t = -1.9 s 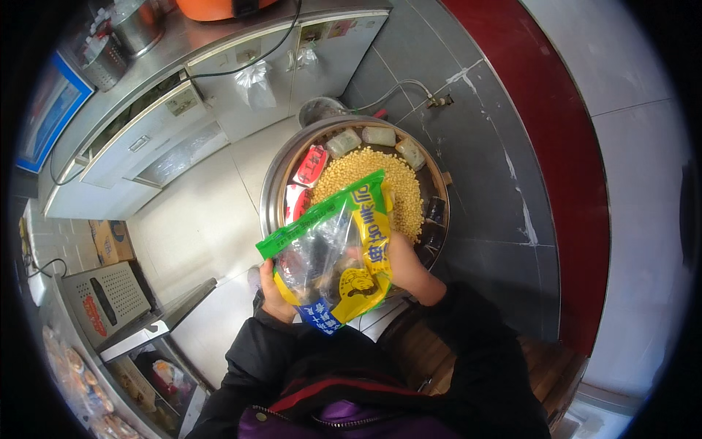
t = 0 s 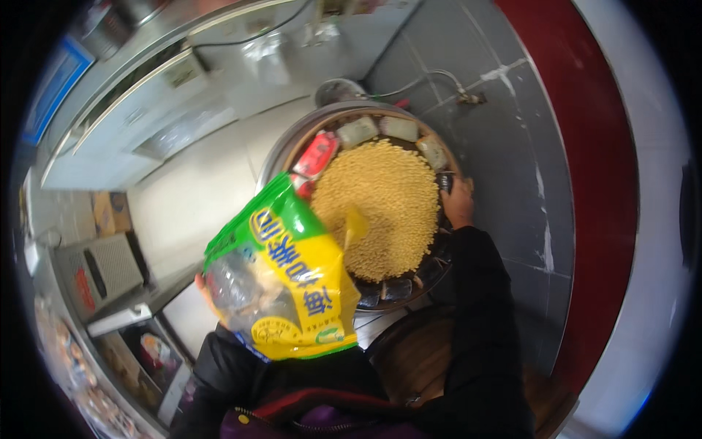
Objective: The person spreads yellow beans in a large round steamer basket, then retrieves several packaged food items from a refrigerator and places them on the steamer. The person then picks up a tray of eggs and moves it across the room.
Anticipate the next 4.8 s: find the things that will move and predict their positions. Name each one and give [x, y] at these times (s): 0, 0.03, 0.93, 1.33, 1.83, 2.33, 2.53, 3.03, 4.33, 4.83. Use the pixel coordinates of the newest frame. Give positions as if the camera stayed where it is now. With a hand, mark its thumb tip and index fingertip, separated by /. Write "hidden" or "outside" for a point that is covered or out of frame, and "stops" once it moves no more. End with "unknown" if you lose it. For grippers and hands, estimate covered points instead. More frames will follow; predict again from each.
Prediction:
green and yellow food bag: [283, 277] [279, 275] [188, 382] [167, 346] hidden hidden hidden hidden hidden hidden
steel refrigerator door, left-hinged: hidden hidden [252, 438] [252, 438] [252, 438] [252, 438] outside outside outside outside
steel refrigerator door, right-hinged: [143, 307] [143, 307] [143, 307] [143, 307] [143, 307] [143, 307] [130, 320] [143, 369] [164, 409] [164, 409]
left hand: [197, 270]/[239, 241] [194, 272]/[236, 242] [196, 393]/[201, 382] [211, 388]/[213, 384] [214, 387]/[214, 387] outside outside outside outside/[252, 433] outside/[326, 429]
right hand: [443, 188]/[457, 176] [442, 186]/[456, 173] [193, 401]/[193, 394] [171, 347]/[173, 343] [140, 329]/[138, 324] [99, 342]/[95, 334] [110, 305]/[116, 291] [160, 371]/[164, 356] [189, 420]/[189, 414] outside

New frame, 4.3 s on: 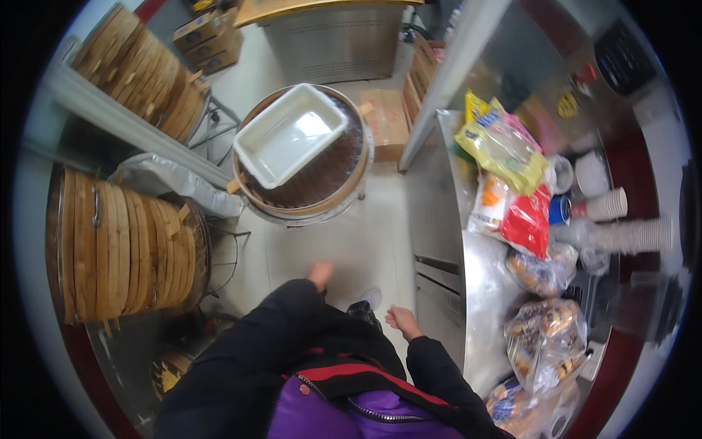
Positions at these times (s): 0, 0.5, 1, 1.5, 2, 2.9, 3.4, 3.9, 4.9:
white rectangular plastic tub: [290, 135] [290, 135] [301, 139] [313, 136] [277, 92] outside outside outside outside
left hand: [332, 262]/[325, 259] [248, 232]/[244, 237] [258, 188]/[246, 177] [270, 193]/[272, 188] [246, 130]/[256, 139] [240, 16]/[246, 20] outside outside outside
right hand: [392, 307]/[387, 311] [329, 198]/[334, 206] [315, 175]/[321, 174] [329, 178]/[335, 178] [277, 151]/[283, 150] [251, 117]/[250, 124] [293, 1]/[297, 8] outside outside

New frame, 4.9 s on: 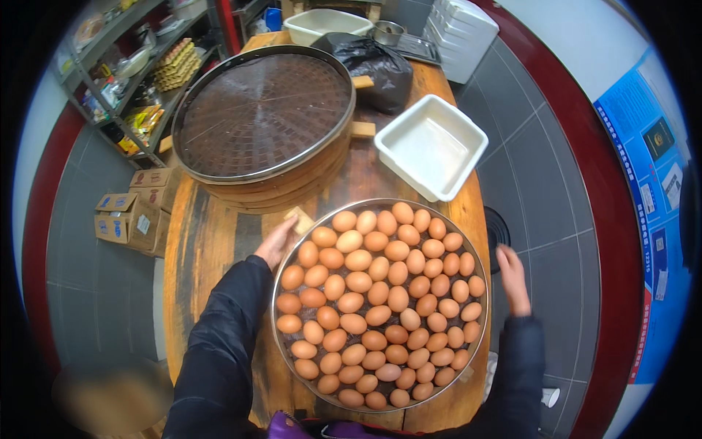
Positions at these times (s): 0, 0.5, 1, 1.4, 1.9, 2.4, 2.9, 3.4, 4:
round steamer tray of eggs: [380, 305] [374, 319] [322, 388] outside outside outside outside outside outside
left hand: [296, 217]/[306, 220] [263, 258]/[269, 257] [193, 388]/[198, 389] outside unknown
right hand: [500, 256]/[499, 250] [491, 354]/[479, 345] [460, 364]/[440, 358] [393, 405]/[365, 407] outside outside outside outside unknown

